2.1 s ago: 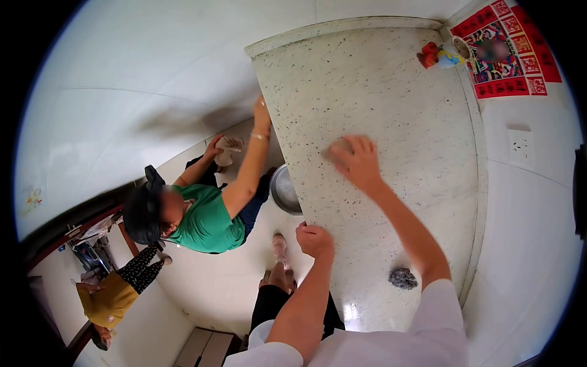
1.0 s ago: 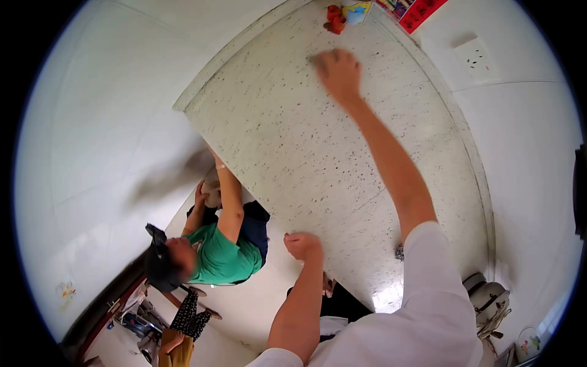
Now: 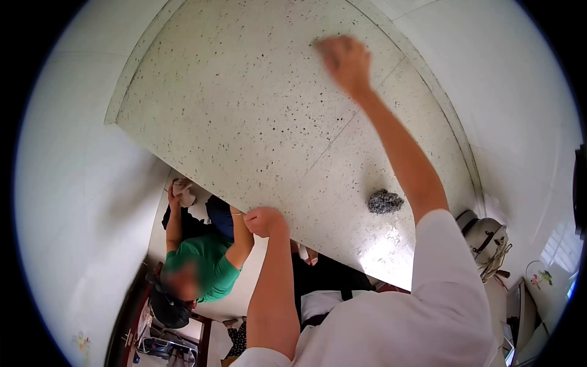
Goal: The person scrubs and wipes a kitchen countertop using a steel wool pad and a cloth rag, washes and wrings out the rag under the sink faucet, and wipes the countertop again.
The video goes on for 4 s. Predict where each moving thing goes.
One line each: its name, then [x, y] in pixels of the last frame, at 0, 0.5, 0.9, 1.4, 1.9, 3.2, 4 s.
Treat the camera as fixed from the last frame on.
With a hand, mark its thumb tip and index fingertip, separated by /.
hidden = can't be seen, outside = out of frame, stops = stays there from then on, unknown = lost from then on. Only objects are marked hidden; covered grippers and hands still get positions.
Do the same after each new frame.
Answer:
beige cloth rag: [330, 50] [300, 168] [325, 190] [373, 307] [398, 359] [420, 334] [427, 321]
left hand: [246, 218]/[257, 216] [247, 216]/[258, 209] [250, 189]/[243, 192] [332, 265]/[333, 266] [419, 344]/[416, 339] [424, 333]/[422, 332] [430, 320]/[428, 321]
right hand: [319, 66]/[315, 53] [300, 171]/[295, 163] [320, 195]/[317, 184] [378, 303]/[374, 298] [395, 361]/[402, 359] [412, 339]/[411, 337] [411, 327]/[410, 326]

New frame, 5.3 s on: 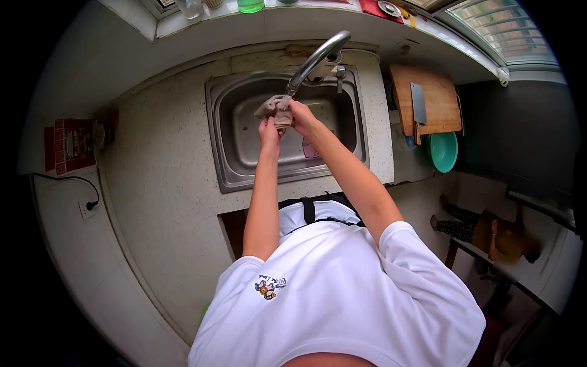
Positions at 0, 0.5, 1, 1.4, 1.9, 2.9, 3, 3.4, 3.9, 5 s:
beige cloth rag: [277, 110] [271, 117] [282, 107] [278, 104] [281, 108] [281, 114] [279, 115] [273, 117] [282, 113] [300, 116]
left hand: [270, 114]/[276, 113] [278, 119]/[282, 121] [286, 118]/[287, 115] [277, 115]/[278, 110] [287, 119]/[277, 106] [271, 112]/[275, 106] [266, 110]/[271, 106] [254, 104]/[260, 101] [268, 104]/[271, 102] [289, 100]/[297, 96]
right hand: [284, 100]/[277, 102] [275, 107]/[274, 111] [288, 101]/[280, 103] [287, 90]/[275, 94] [288, 90]/[277, 93] [286, 103]/[281, 101] [284, 103]/[279, 102] [279, 104]/[274, 104] [286, 101]/[280, 102] [315, 98]/[310, 103]

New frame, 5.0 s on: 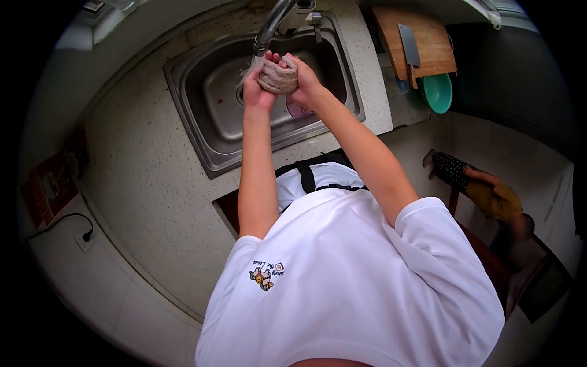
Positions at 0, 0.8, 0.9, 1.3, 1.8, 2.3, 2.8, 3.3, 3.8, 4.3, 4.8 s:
beige cloth rag: [277, 76] [285, 85] [279, 85] [249, 82] [244, 79] [267, 80] [255, 73] [251, 77] [259, 76] [248, 82] [252, 75]
left hand: [261, 61]/[269, 55] [225, 70]/[238, 69] [213, 75]/[228, 72] [181, 101]/[193, 99] [189, 98]/[192, 84] [221, 81]/[224, 69] [251, 78]/[241, 60] [223, 69]/[237, 68] [236, 70]/[247, 76] [220, 81]/[235, 82] [240, 65]/[256, 64]
right hand: [291, 52]/[286, 59] [324, 54]/[321, 67] [320, 49]/[315, 62] [296, 43]/[282, 48] [297, 36]/[285, 39] [305, 51]/[297, 53] [256, 64]/[248, 65] [269, 55]/[257, 57] [267, 51]/[260, 62] [262, 50]/[253, 60] [265, 83]/[260, 84]

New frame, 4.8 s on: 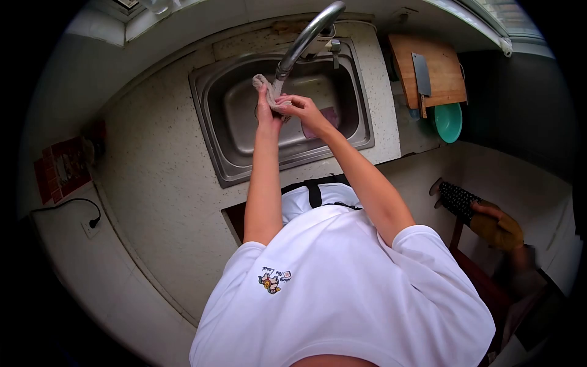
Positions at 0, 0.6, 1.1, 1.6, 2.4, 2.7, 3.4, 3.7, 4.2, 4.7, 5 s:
beige cloth rag: [271, 95] [266, 101] [264, 94] [264, 110] [262, 106] [262, 106] [271, 98] [281, 96] [278, 96] [267, 102] [271, 100]
left hand: [262, 85]/[276, 85] [247, 103]/[256, 88] [234, 99]/[245, 89] [243, 109]/[249, 102] [236, 107]/[245, 100] [236, 106]/[246, 99] [261, 89]/[270, 90] [272, 81]/[279, 85] [268, 86]/[282, 88] [250, 116]/[257, 105] [247, 103]/[258, 96]
right hand: [283, 105]/[279, 106] [282, 104]/[282, 94] [288, 81]/[282, 78] [285, 79]/[282, 88] [279, 94]/[279, 87] [275, 93]/[276, 89] [280, 96]/[278, 92] [301, 83]/[297, 87] [293, 83]/[302, 92] [276, 91]/[274, 85] [286, 92]/[278, 82]

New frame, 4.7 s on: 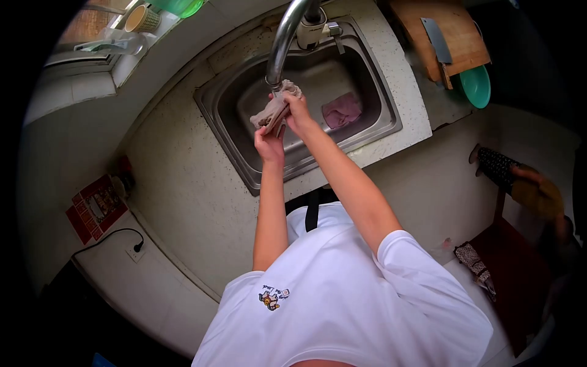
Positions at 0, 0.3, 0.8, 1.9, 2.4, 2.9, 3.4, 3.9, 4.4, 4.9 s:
beige cloth rag: [276, 107] [279, 105] [297, 98] [275, 122] [289, 104] [286, 107] [287, 107] [295, 106] [285, 110] [283, 107]
left hand: [261, 126]/[267, 112] [254, 114]/[265, 104] [263, 97]/[272, 93] [262, 137]/[290, 136] [308, 128]/[306, 115] [304, 120]/[301, 102] [306, 107]/[303, 99] [298, 104]/[296, 106] [275, 121]/[281, 115] [254, 113]/[269, 102]
right hand: [282, 94]/[279, 87] [291, 94]/[281, 84] [328, 83]/[313, 78] [272, 88]/[262, 92] [276, 113]/[274, 103] [278, 121]/[272, 105] [271, 112]/[275, 106] [290, 79]/[292, 87] [284, 94]/[282, 93] [303, 88]/[293, 85]

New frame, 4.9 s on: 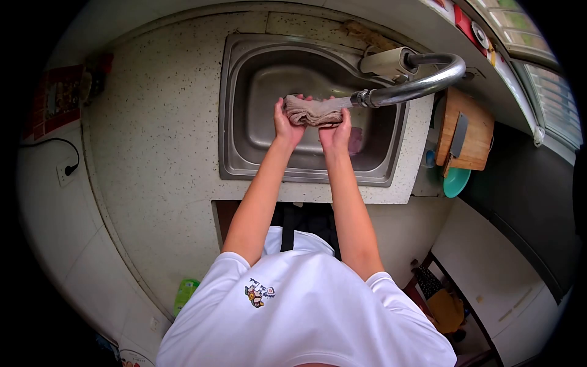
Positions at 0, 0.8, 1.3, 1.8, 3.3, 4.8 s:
beige cloth rag: [313, 111] [299, 111] [332, 116] [312, 133] [324, 128] [326, 151]
left hand: [282, 97]/[302, 97] [269, 102]/[280, 101] [296, 97]/[316, 102] [311, 148]/[329, 142] [319, 139]/[322, 126] [333, 137]/[339, 133]
right hand: [343, 107]/[335, 98] [324, 104]/[316, 91] [369, 107]/[358, 100] [312, 104]/[308, 100] [341, 139]/[336, 112] [322, 152]/[324, 169]

